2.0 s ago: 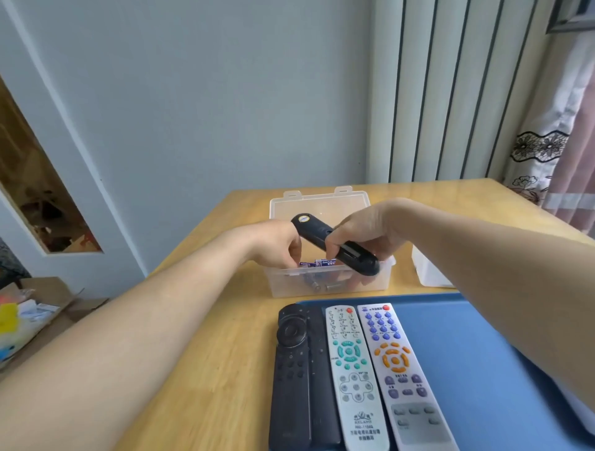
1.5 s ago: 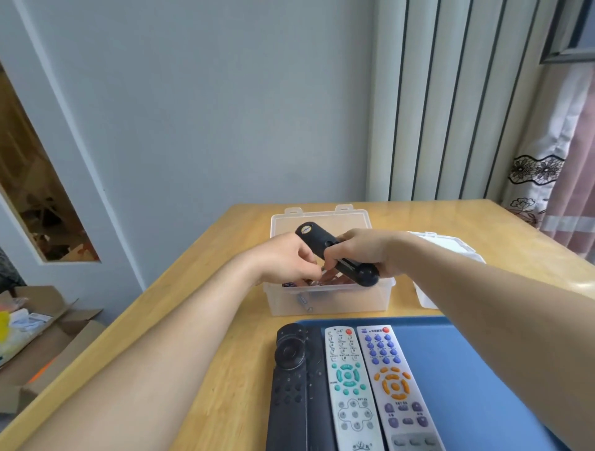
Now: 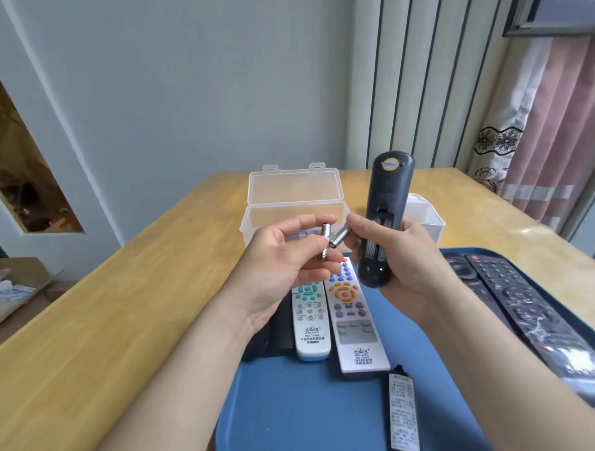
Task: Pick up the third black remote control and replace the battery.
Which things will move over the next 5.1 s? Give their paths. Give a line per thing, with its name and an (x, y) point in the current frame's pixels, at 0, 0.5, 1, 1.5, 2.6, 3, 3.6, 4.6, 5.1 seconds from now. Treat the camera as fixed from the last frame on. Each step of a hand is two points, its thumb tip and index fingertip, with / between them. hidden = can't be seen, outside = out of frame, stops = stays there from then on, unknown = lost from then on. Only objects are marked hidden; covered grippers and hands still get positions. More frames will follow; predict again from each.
rounded black remote with grey face: (384, 219) (378, 226) (359, 238) (357, 236) (340, 231) (338, 236) (353, 236) (340, 247) (344, 241)
silver battery: (339, 236) (337, 236) (327, 231) (351, 254) (344, 243) (344, 255) (358, 254) (348, 264) (349, 253)
silver battery: (325, 240) (314, 255) (320, 254) (326, 254) (299, 235) (290, 229) (274, 223) (301, 231) (325, 221)
left hand: (327, 239)/(338, 219) (314, 240)/(334, 239) (336, 237)/(329, 213) (361, 261)/(366, 240) (349, 264)/(342, 206) (349, 253)/(325, 202) (292, 222)/(304, 200) (324, 224)/(318, 209) (324, 212)/(325, 199)
right hand: (346, 217)/(346, 216) (342, 218)/(345, 224) (364, 197)/(332, 227) (374, 197)/(340, 233) (351, 197)/(316, 221) (326, 234)/(302, 224) (338, 250)/(319, 226) (309, 245)/(311, 239) (335, 205)/(308, 220)

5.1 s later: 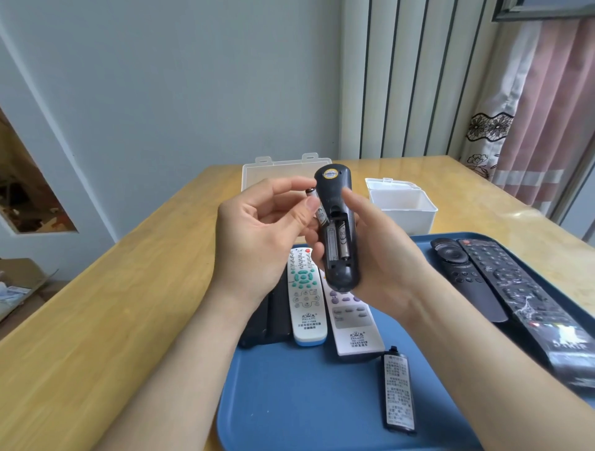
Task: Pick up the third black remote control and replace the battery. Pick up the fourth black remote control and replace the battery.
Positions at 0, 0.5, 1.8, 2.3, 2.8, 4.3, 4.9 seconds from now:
rounded black remote with grey face: (337, 228) (338, 224) (386, 231) (359, 239) (359, 241) (422, 280) (439, 281)
black battery cover with white label: (397, 391) (397, 391) (405, 372) (361, 258) (361, 260) hidden hidden
silver battery: (343, 240) (341, 239) (394, 246) hidden hidden hidden hidden
silver battery: (318, 208) (331, 235) (384, 246) hidden hidden hidden hidden
left hand: (317, 199)/(318, 186) (337, 223)/(336, 205) (428, 378)/(429, 342) (366, 239)/(372, 215) (382, 270)/(372, 217) (477, 330)/(429, 303) (366, 264)/(374, 249)
right hand: (328, 192)/(302, 209) (341, 195)/(308, 207) (379, 211)/(365, 219) (361, 210)/(328, 224) (368, 214)/(334, 230) (436, 281)/(439, 252) (398, 263)/(390, 267)

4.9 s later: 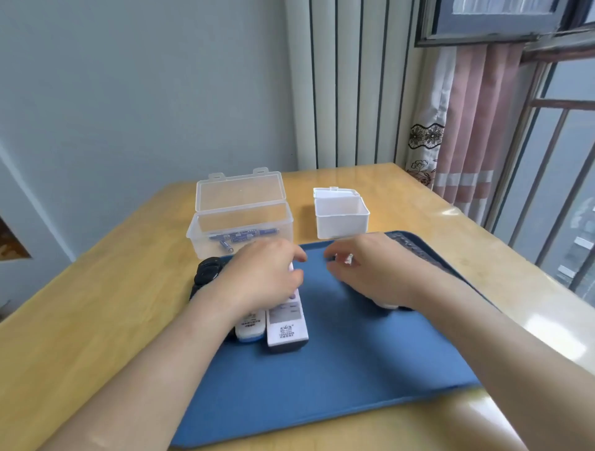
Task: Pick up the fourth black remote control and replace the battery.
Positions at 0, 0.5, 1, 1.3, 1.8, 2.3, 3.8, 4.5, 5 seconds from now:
white remote with orange buttons and dark back: (284, 300) (284, 300) (278, 298) (296, 281) (289, 257) (285, 261) (312, 242) (296, 242) (291, 245)
plain dark battery cover: hidden hidden hidden hidden (310, 284) (300, 292) (282, 267) (302, 358) (302, 358)
purple battery: hidden hidden hidden hidden hidden hidden (314, 266) (302, 275) (296, 277)
purple battery: hidden hidden hidden hidden hidden hidden (323, 266) (311, 275) (304, 277)
black remote with round dial: (205, 288) (205, 288) (205, 288) (205, 288) (196, 311) (225, 313) (231, 310) hidden hidden
slim black remote: hidden hidden hidden hidden (217, 309) hidden hidden (206, 292) (206, 292)
left hand: (302, 265)/(311, 251) (266, 270)/(271, 262) (263, 267)/(283, 249) (261, 266)/(278, 243) (221, 253)/(238, 240) (240, 282)/(283, 241) (289, 247)/(294, 243) (315, 294)/(302, 259) (313, 304)/(295, 263)
right hand: (328, 262)/(325, 266) (266, 293)/(282, 283) (261, 292)/(279, 274) (284, 295)/(305, 276) (289, 239)/(278, 248) (289, 258)/(273, 254) (317, 219)/(298, 228) (309, 221)/(292, 240) (306, 219)/(290, 245)

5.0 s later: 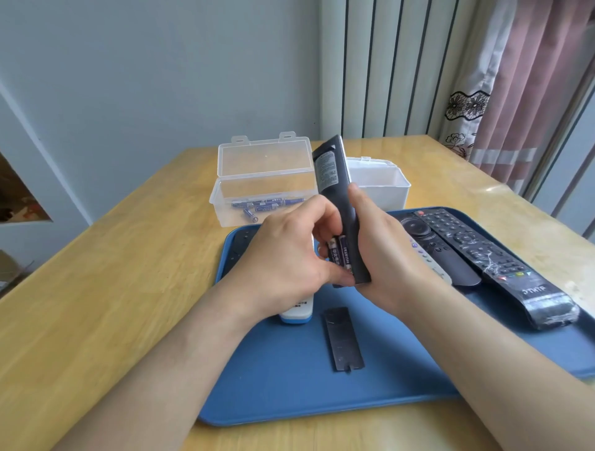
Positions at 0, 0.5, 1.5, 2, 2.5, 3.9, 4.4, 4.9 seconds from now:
white remote with orange buttons and dark back: (340, 212) (358, 203) (349, 216) (349, 209) (347, 211) (361, 186) (404, 134) (324, 147)
purple battery: (335, 251) (349, 242) (330, 218) hidden hidden hidden (366, 178) hidden
purple battery: (344, 251) (359, 242) (354, 245) (356, 240) (354, 241) hidden (376, 172) hidden
left hand: (354, 281)/(337, 234) (366, 267)/(353, 224) (333, 213)/(338, 169) (357, 248)/(358, 218) (348, 255)/(356, 232) (338, 124)/(339, 173) (372, 119)/(366, 128) (258, 163)/(276, 165)
right hand: (349, 185)/(330, 214) (366, 181)/(339, 203) (351, 198)/(327, 207) (351, 189)/(327, 201) (351, 192)/(331, 206) (326, 182)/(324, 171) (381, 140)/(395, 127) (311, 154)/(315, 154)

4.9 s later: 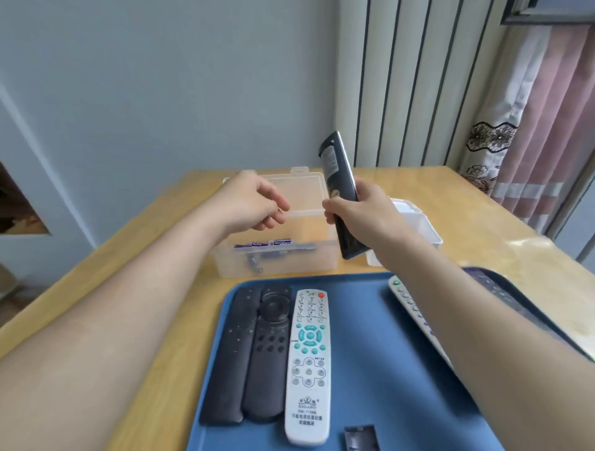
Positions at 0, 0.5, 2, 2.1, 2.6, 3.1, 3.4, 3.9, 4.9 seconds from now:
white remote with orange buttons and dark back: (343, 195) (342, 219) (376, 237) (383, 260) (379, 269) (389, 267) (400, 263) (378, 258) (379, 246)
blue-purple battery: hidden hidden (345, 247) (356, 267) (342, 274) (388, 320) (404, 316) (383, 309) (384, 283)
blue-purple battery: hidden hidden (291, 254) (305, 271) (300, 280) (309, 282) (315, 284) (325, 287) (310, 257)
left hand: (267, 209)/(287, 212) (286, 257)/(296, 244) (344, 254)/(345, 217) (369, 281)/(363, 239) (362, 305)/(344, 252) (393, 319)/(395, 306) (413, 332)/(409, 302) (391, 338)/(392, 262) (336, 252)/(345, 256)
right hand: (328, 202)/(332, 202) (327, 216)/(330, 223) (341, 228)/(344, 233) (348, 254)/(343, 253) (382, 234)/(349, 256) (394, 237)/(365, 256) (410, 233)/(380, 251) (390, 231)/(355, 253) (367, 247)/(344, 239)

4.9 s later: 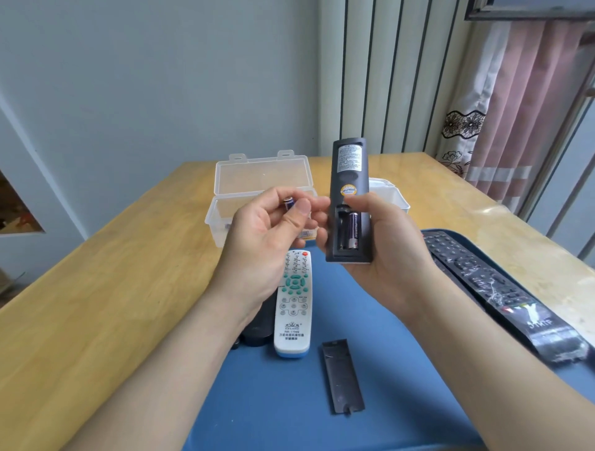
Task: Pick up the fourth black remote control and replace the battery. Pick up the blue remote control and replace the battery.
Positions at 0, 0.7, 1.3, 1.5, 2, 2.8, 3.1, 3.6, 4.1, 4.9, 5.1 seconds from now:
white remote with orange buttons and dark back: (349, 200) (339, 208) (326, 212) (339, 204) (363, 202) (351, 213) (356, 211) (350, 210) (332, 190) (377, 280) (371, 279)
plain dark battery cover: (342, 377) (342, 377) (342, 377) (342, 377) (342, 377) (316, 238) (350, 238) (345, 237) hidden hidden hidden
blue-purple battery: (353, 231) (342, 239) (331, 250) (344, 241) (365, 227) (355, 238) hidden hidden hidden hidden hidden
blue-purple battery: (290, 204) (298, 221) (316, 231) (332, 242) (354, 227) (344, 238) hidden hidden hidden hidden hidden
left hand: (310, 199)/(318, 202) (306, 223)/(323, 209) (327, 234)/(323, 205) (345, 239)/(338, 209) (352, 259)/(348, 227) (334, 221)/(325, 217) (357, 268)/(348, 253) (350, 261)/(349, 241) (354, 259)/(332, 209) (338, 286)/(327, 254) (337, 291)/(307, 262)
right hand: (337, 198)/(320, 198) (333, 200)/(316, 205) (330, 199)/(310, 215) (346, 192)/(321, 200) (341, 215)/(337, 193) (353, 189)/(333, 203) (364, 189)/(336, 206) (352, 190)/(328, 203) (342, 193)/(322, 202) (359, 275)/(352, 247) (351, 265)/(348, 259)

